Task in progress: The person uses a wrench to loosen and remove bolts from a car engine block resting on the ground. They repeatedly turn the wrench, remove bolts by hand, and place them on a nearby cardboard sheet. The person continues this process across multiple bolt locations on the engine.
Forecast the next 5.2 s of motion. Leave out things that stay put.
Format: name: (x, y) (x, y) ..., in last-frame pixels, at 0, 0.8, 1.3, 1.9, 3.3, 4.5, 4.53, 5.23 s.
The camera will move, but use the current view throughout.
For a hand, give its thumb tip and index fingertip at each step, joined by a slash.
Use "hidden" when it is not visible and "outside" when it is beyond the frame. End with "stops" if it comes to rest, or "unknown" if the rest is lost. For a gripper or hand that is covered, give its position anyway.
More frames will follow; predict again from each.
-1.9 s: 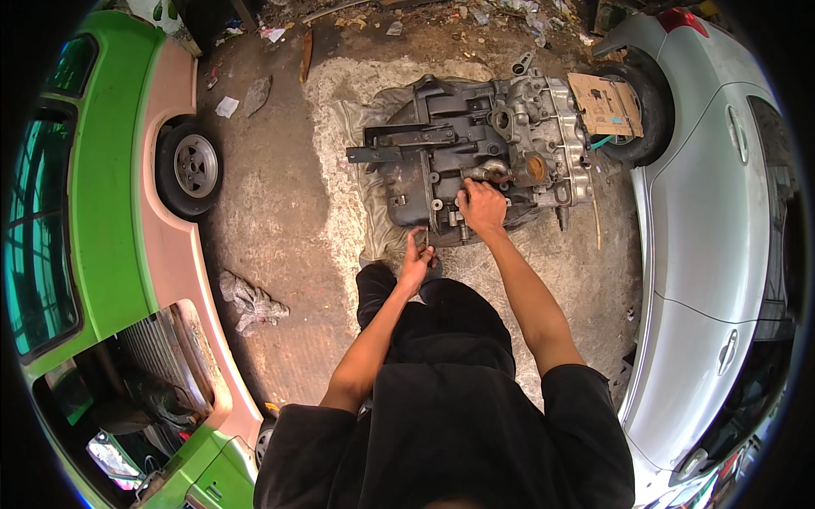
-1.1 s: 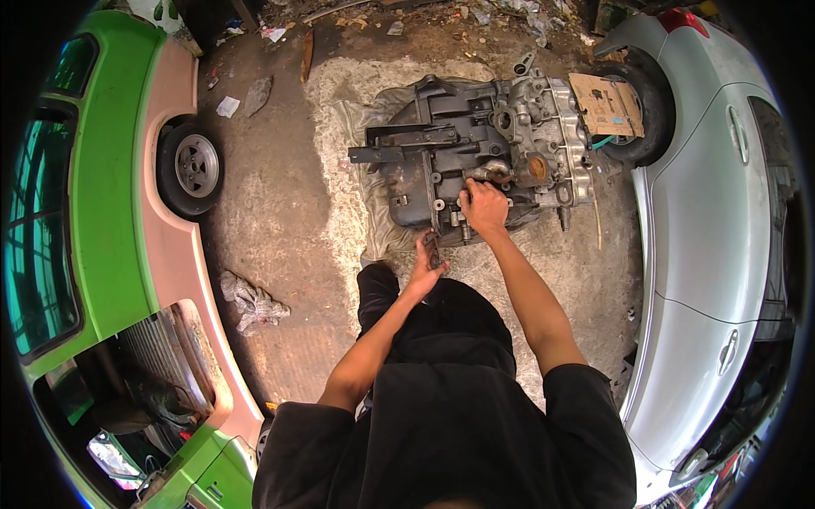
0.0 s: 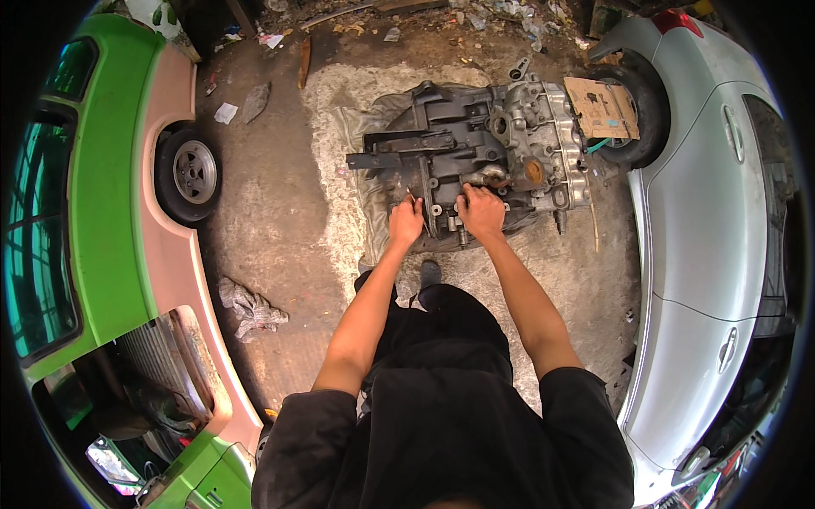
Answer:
small metal wrench: (413, 200) (403, 222) (412, 242) (420, 249) (433, 255) (415, 200) (414, 200) (397, 211)
left hand: (419, 200)/(415, 206) (400, 226)/(396, 229) (419, 246)/(411, 232) (429, 254)/(423, 237) (444, 264)/(428, 235) (418, 199)/(412, 198) (419, 198)/(412, 196) (395, 228)/(391, 224)

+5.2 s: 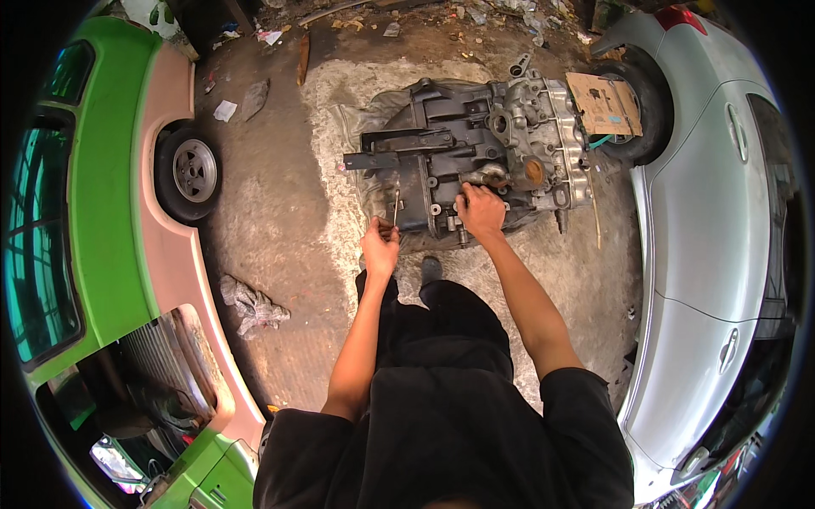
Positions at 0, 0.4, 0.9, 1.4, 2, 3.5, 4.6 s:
small metal wrench: (396, 210) (413, 234) (415, 244) (428, 249) (430, 249) (406, 225) (410, 235)
left hand: (394, 228)/(390, 223) (415, 246)/(411, 226) (422, 253)/(414, 232) (432, 262)/(425, 236) (437, 260)/(426, 231) (416, 223)/(414, 221) (405, 244)/(402, 241)

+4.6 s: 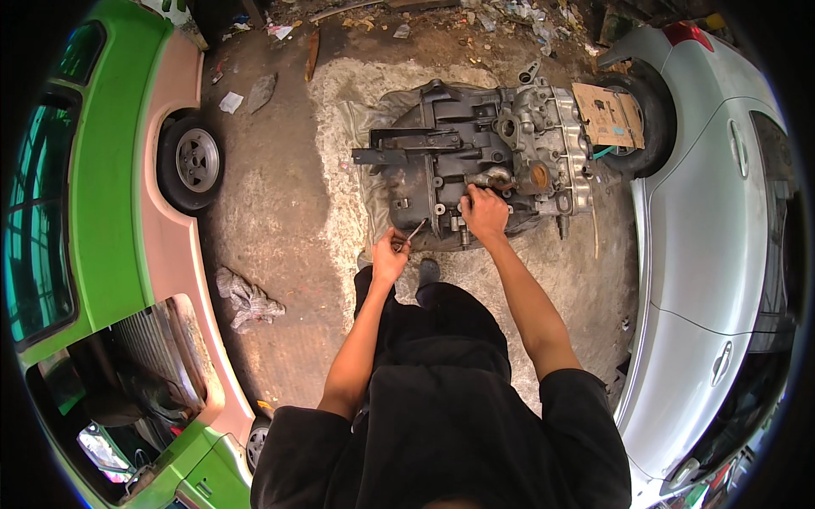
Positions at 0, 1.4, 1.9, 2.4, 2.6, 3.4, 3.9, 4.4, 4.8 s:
small metal wrench: (413, 234) (417, 240) (420, 247) (422, 246) (422, 245) (421, 260) (419, 201) (392, 214) (409, 232)
left hand: (407, 243)/(404, 239) (424, 241)/(416, 228) (430, 246)/(426, 240) (432, 245)/(428, 234) (433, 246)/(428, 233) (429, 262)/(429, 245) (423, 209)/(417, 206) (399, 212)/(397, 215) (409, 238)/(404, 238)

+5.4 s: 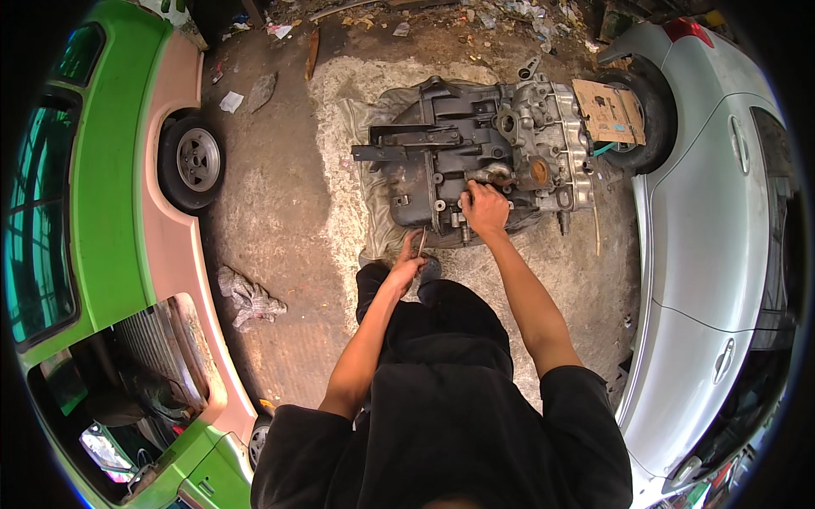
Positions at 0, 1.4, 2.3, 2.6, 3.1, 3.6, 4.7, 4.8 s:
small metal wrench: (422, 244) (414, 240) (421, 240) (421, 240) (422, 241) (425, 249) (406, 192) (392, 198)
left hand: (423, 263)/(421, 232) (423, 236)/(419, 229) (433, 236)/(429, 231) (432, 237)/(430, 232) (433, 236)/(430, 232) (429, 261)/(423, 247) (412, 193)/(407, 196) (402, 195)/(399, 199)

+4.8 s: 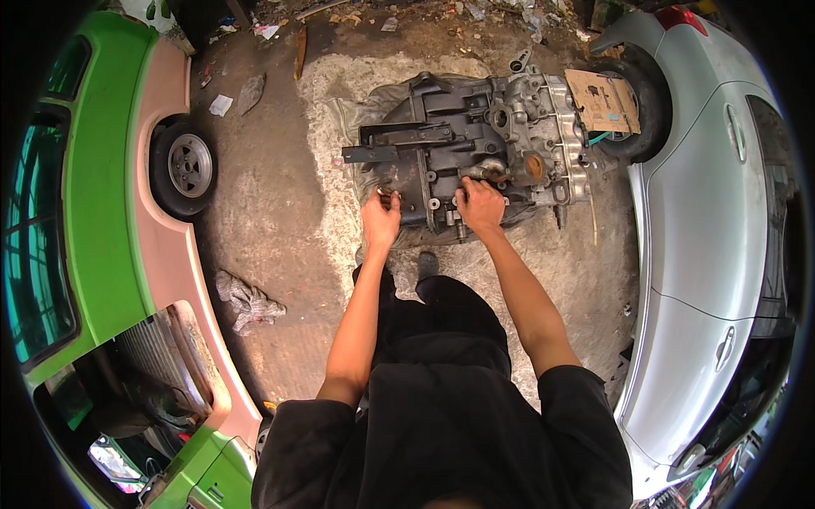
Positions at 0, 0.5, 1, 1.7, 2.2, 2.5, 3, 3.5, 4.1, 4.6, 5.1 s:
small metal wrench: (386, 197) (411, 229) (418, 238) (415, 240) (417, 239) (417, 239) (425, 244) (403, 204) (407, 194) (395, 228) (385, 233)
left hand: (396, 195)/(393, 198) (408, 244)/(404, 226) (423, 244)/(419, 227) (426, 235)/(421, 230) (429, 235)/(424, 230) (430, 235)/(425, 230) (430, 254)/(420, 237) (414, 207)/(413, 205) (410, 194)/(405, 191) (399, 224)/(394, 225) (380, 238)/(378, 234)

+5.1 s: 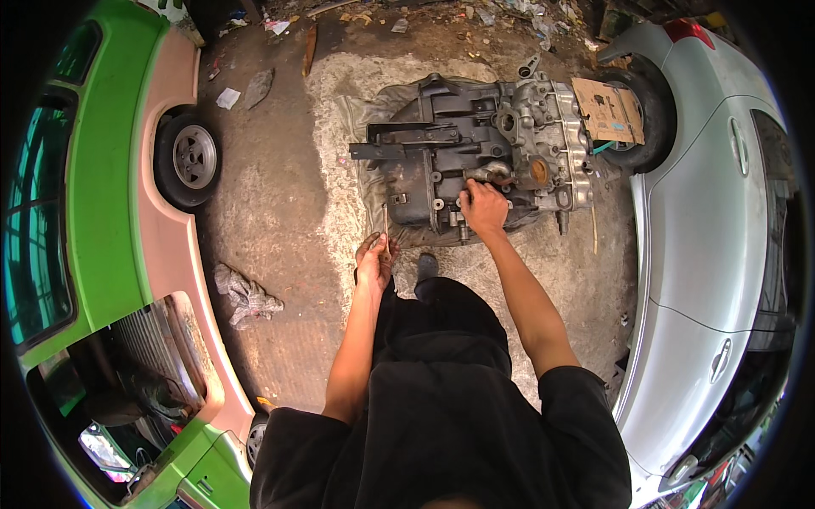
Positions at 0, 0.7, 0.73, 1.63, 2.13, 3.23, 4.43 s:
small metal wrench: (387, 232) (407, 236) (407, 235) (416, 238) (417, 238) (420, 242) (461, 229)
left hand: (383, 236)/(381, 232) (415, 236)/(408, 227) (416, 235)/(409, 226) (426, 233)/(424, 228) (428, 236)/(424, 232) (430, 226)/(428, 229) (466, 217)/(467, 223)
right hand: (465, 192)/(470, 181) (465, 191)/(470, 182) (465, 191)/(470, 182) (465, 192)/(471, 181) (465, 193)/(471, 182) (464, 193)/(470, 182) (470, 236)/(472, 231)

